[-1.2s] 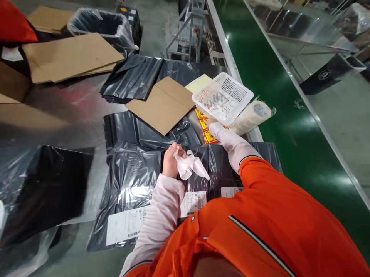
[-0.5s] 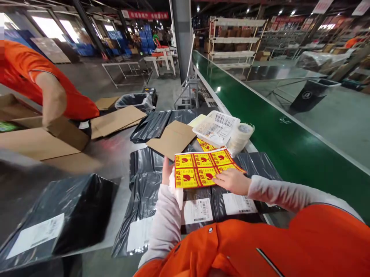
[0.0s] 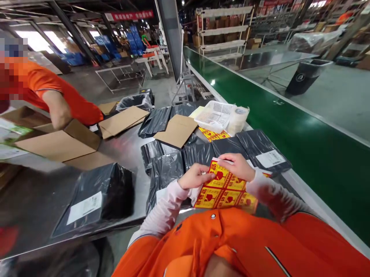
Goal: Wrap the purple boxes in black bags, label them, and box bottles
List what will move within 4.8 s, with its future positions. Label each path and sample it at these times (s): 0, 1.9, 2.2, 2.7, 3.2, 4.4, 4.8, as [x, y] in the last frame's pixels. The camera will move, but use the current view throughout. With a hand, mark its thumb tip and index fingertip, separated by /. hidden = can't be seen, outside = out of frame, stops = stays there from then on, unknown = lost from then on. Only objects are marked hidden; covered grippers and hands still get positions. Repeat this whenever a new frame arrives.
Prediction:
sheet of yellow fragile stickers: [227, 189] [199, 198] [192, 198] [197, 197] [216, 193] [221, 214] [220, 212]
crumpled white backing paper: [194, 194] [170, 200] hidden hidden hidden [195, 234] [190, 226]
yellow fragile sticker: hidden [275, 161] [260, 137] [251, 137] [257, 141] stops
left hand: [217, 177]/[213, 179] [186, 171]/[179, 175] [170, 189]/[165, 188] [176, 185]/[170, 187] [206, 178]/[186, 176] [221, 208]/[210, 204] [216, 203]/[207, 201]
right hand: [217, 160]/[213, 160] [282, 147]/[279, 146] [262, 131]/[264, 129] [244, 137]/[248, 131] [216, 159]/[207, 145] [212, 195]/[205, 196] [215, 196]/[209, 197]

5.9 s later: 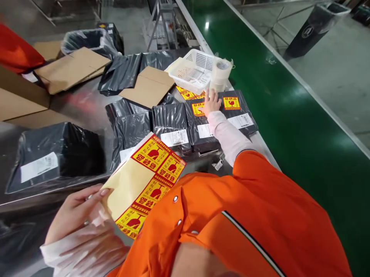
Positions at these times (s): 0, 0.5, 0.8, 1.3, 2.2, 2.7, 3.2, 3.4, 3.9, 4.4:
sheet of yellow fragile stickers: [142, 183] [144, 182] [154, 176] [174, 166] [169, 177] [167, 175] [148, 181] [136, 197] [134, 208] [136, 214]
crumpled white backing paper: [99, 214] [101, 212] [112, 195] hidden hidden [150, 189] [122, 207] [114, 227] [118, 243] [119, 251]
yellow fragile sticker: hidden hidden hidden hidden hidden hidden [159, 128] [167, 108] [169, 114] [168, 113]
left hand: [113, 194]/[112, 188] [116, 191]/[115, 189] [137, 173]/[133, 177] [163, 158]/[163, 150] [171, 163]/[172, 162] [168, 159]/[165, 159] [127, 177]/[124, 178] [115, 196]/[109, 198] [113, 215]/[108, 216] [113, 222]/[108, 223]
right hand: [196, 107]/[204, 92] [187, 122]/[184, 117] [169, 140]/[158, 129] [172, 156]/[162, 154] [174, 157]/[173, 157] [173, 153]/[169, 155] [167, 116]/[169, 115] [166, 106]/[171, 101] [167, 112]/[165, 98] [158, 131]/[153, 125]

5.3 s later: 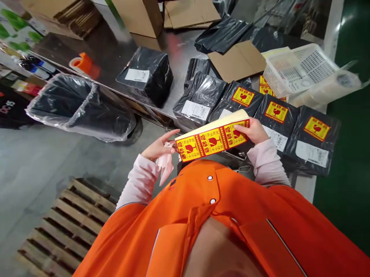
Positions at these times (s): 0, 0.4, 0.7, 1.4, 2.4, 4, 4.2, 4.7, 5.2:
sheet of yellow fragile stickers: [213, 137] [195, 130] [188, 128] [179, 124] [172, 124] [113, 117] [115, 115] [120, 119] [135, 106]
crumpled white backing paper: [165, 163] [158, 141] [153, 133] [152, 126] hidden hidden hidden hidden hidden
left hand: [178, 150]/[182, 132] [173, 123]/[173, 125] [170, 117]/[165, 122] [167, 109]/[168, 114] [168, 107]/[174, 110] [78, 111]/[77, 101] [86, 106]/[88, 104] [101, 115]/[105, 110] [119, 100]/[123, 108]
right hand: [231, 128]/[233, 122] [219, 116]/[238, 107] [167, 117]/[169, 112] [171, 110]/[167, 106] [169, 108]/[172, 109] [190, 85]/[200, 80] [142, 104]/[145, 87] [133, 114]/[131, 115] [127, 103]/[125, 103]

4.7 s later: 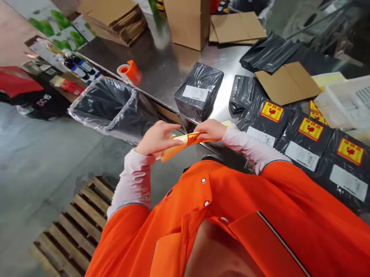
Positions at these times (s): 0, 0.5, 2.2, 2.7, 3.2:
sheet of yellow fragile stickers: [188, 142] [207, 131] [156, 126] [145, 124] [208, 89]
crumpled white backing paper: hidden hidden [130, 140] [115, 134] [168, 96]
yellow fragile sticker: hidden hidden [205, 78] [203, 76] [211, 62]
left hand: [179, 139]/[177, 132] [201, 127]/[195, 132] [142, 126]/[140, 131] [131, 119]/[130, 128] [180, 80]/[178, 84]
right hand: [198, 137]/[195, 136] [197, 126]/[193, 124] [203, 77]/[208, 66] [184, 87]/[182, 82] [238, 78]/[240, 85]

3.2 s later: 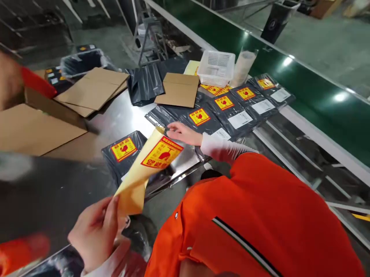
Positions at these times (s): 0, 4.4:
sheet of yellow fragile stickers: [149, 165] [208, 95]
right hand: [161, 134]/[165, 131] [169, 141]/[173, 143]

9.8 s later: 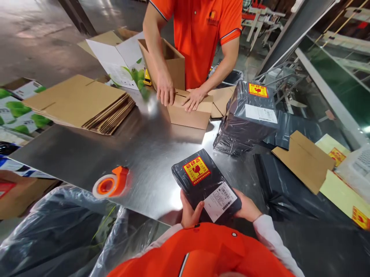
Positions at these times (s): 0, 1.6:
left hand: [200, 200]/[184, 186] [173, 114]/[173, 113]

